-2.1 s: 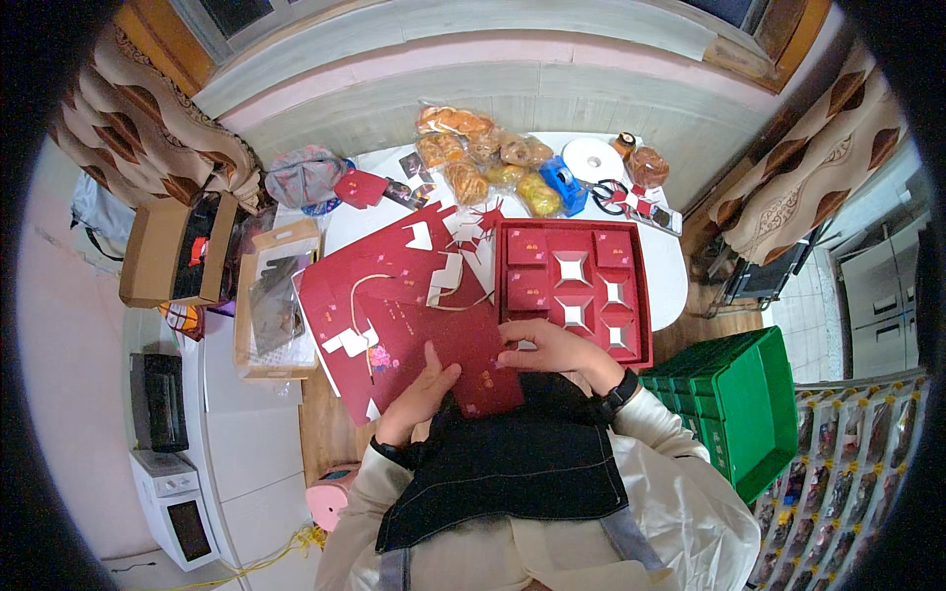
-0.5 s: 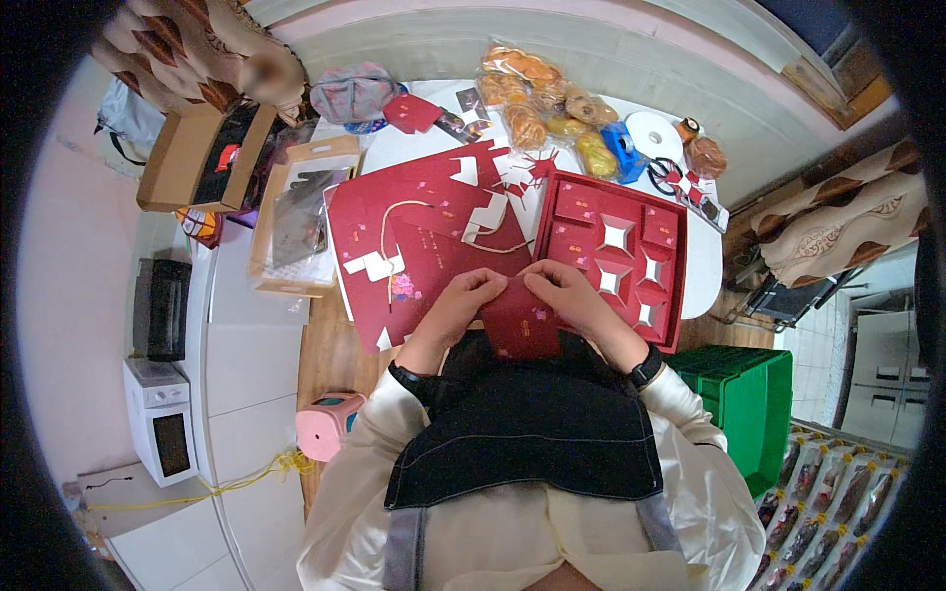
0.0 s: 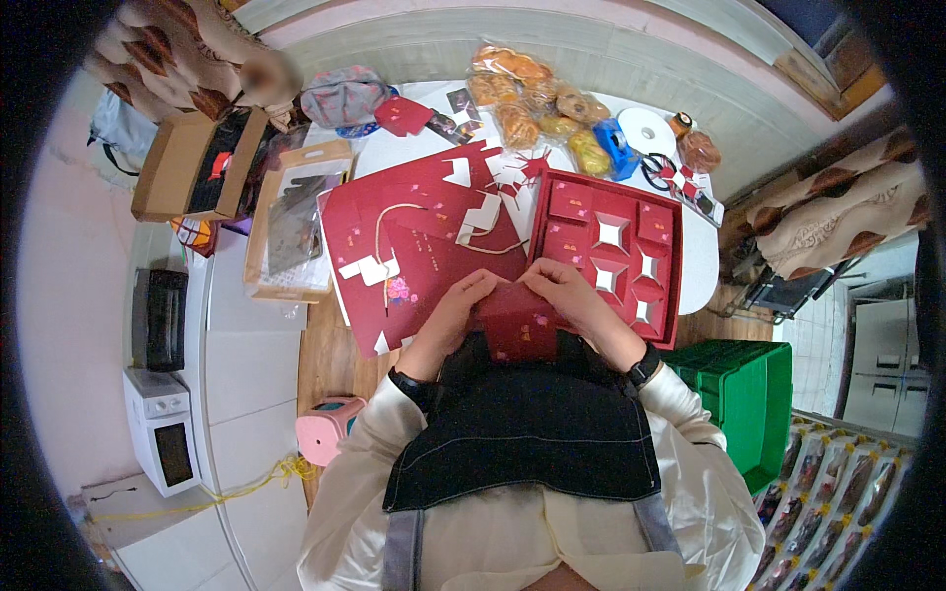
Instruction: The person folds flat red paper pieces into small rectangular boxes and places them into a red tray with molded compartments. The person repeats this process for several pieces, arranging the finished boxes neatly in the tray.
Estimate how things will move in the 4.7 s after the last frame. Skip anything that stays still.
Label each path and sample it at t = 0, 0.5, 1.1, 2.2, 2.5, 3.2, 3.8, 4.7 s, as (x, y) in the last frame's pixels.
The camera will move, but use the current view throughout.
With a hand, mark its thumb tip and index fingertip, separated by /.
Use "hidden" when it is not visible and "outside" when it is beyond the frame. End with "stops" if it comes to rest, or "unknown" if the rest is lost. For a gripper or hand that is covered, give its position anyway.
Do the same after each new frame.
small red paper box: (516, 321) (515, 321) (515, 322) (527, 322) (543, 315) (648, 227) (614, 224) (610, 223)
left hand: (493, 277)/(508, 284) (482, 274)/(500, 279) (479, 273)/(496, 277) (496, 282)/(516, 276) (525, 293)/(529, 285) (572, 263)/(585, 269) (597, 278)/(599, 277) (599, 280)/(599, 277)
right hand: (524, 280)/(520, 285) (522, 280)/(511, 281) (515, 319)/(502, 277) (534, 298)/(526, 280) (552, 321)/(540, 275) (642, 263)/(655, 204) (618, 257)/(603, 213) (620, 256)/(602, 213)

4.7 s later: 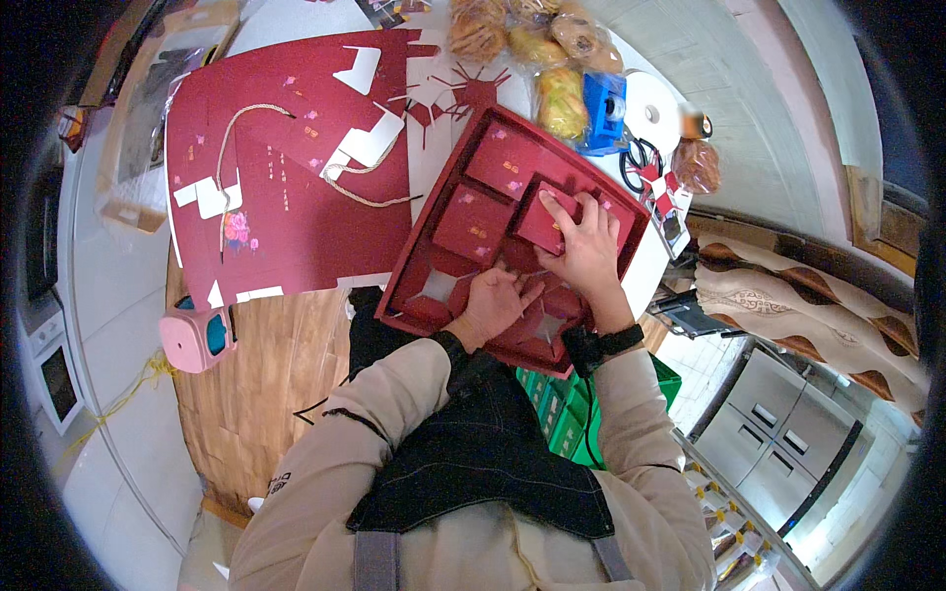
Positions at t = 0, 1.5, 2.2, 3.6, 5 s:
small red paper box: (201, 167) (201, 167) (201, 167) (240, 153) (356, 246)
left hand: (504, 271)/(505, 268) (509, 260)/(508, 262) (512, 285)/(521, 288) (243, 155)/(227, 152) (300, 230)/(279, 188)
right hand: (543, 252)/(544, 195) (525, 247)/(531, 189) (580, 301)/(586, 278) (519, 361)/(515, 344) (452, 257)/(487, 241)

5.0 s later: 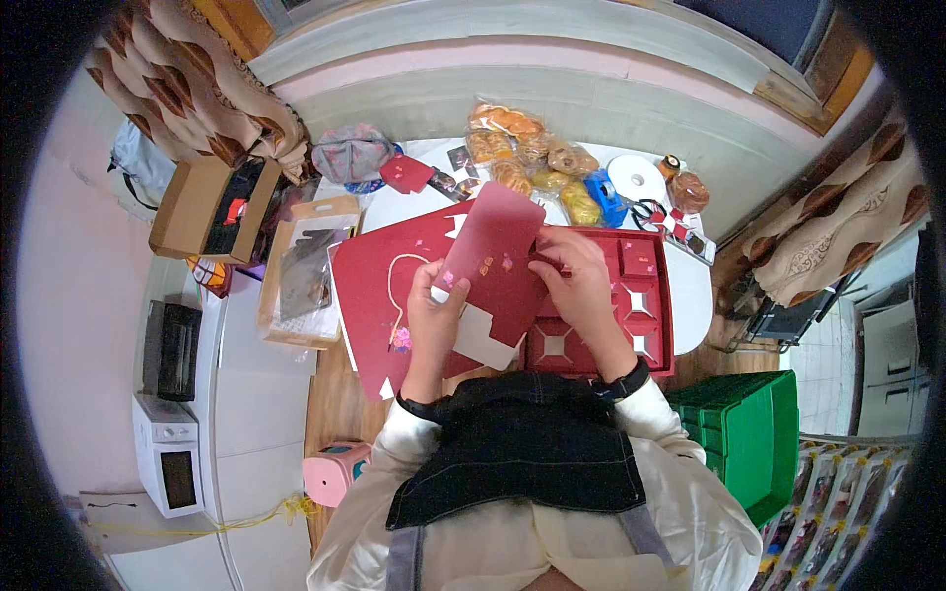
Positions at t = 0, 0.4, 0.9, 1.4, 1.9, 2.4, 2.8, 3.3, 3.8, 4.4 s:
small red paper box: (495, 266) (500, 270) (498, 282) (507, 302) (524, 300) (531, 300) (531, 300) (541, 288) (536, 328) (539, 321)
left hand: (465, 281)/(451, 264) (529, 311)/(455, 238) (536, 324)/(478, 241) (490, 352)/(525, 297) (517, 342)/(541, 289) (546, 347)/(517, 243) (544, 343)/(523, 244) (545, 325)/(540, 262) (544, 329)/(543, 281) (531, 309)/(518, 297)
right hand: (536, 264)/(546, 249) (531, 277)/(534, 268) (515, 294)/(514, 283) (489, 327)/(494, 290) (502, 316)/(509, 304) (531, 274)/(530, 302) (514, 283)/(522, 302) (501, 277)/(514, 279) (527, 279)/(522, 286) (554, 300)/(563, 285)

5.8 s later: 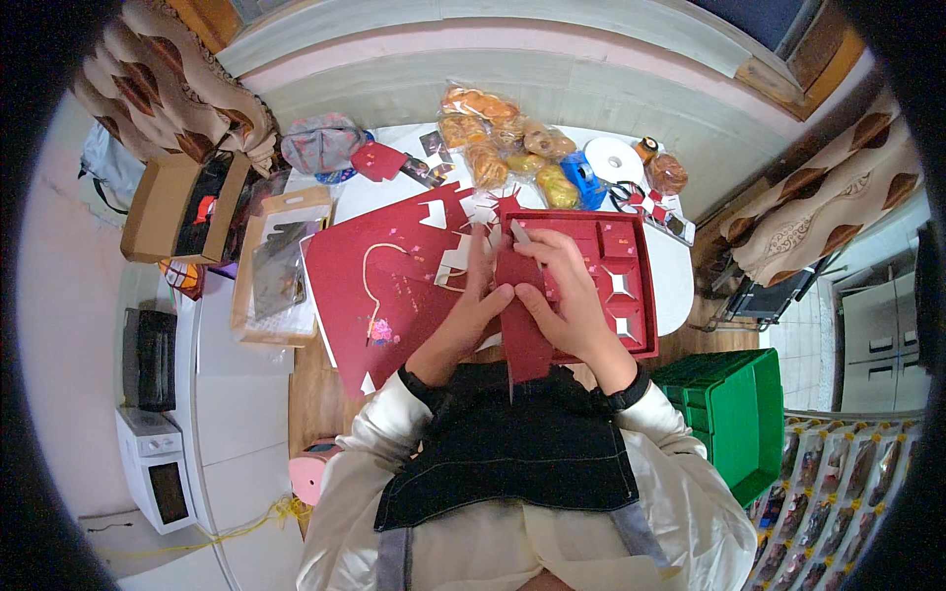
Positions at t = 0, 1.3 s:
left hand: (511, 283)/(469, 223) (505, 293)/(506, 256)
right hand: (523, 284)/(524, 247) (549, 273)/(543, 257)

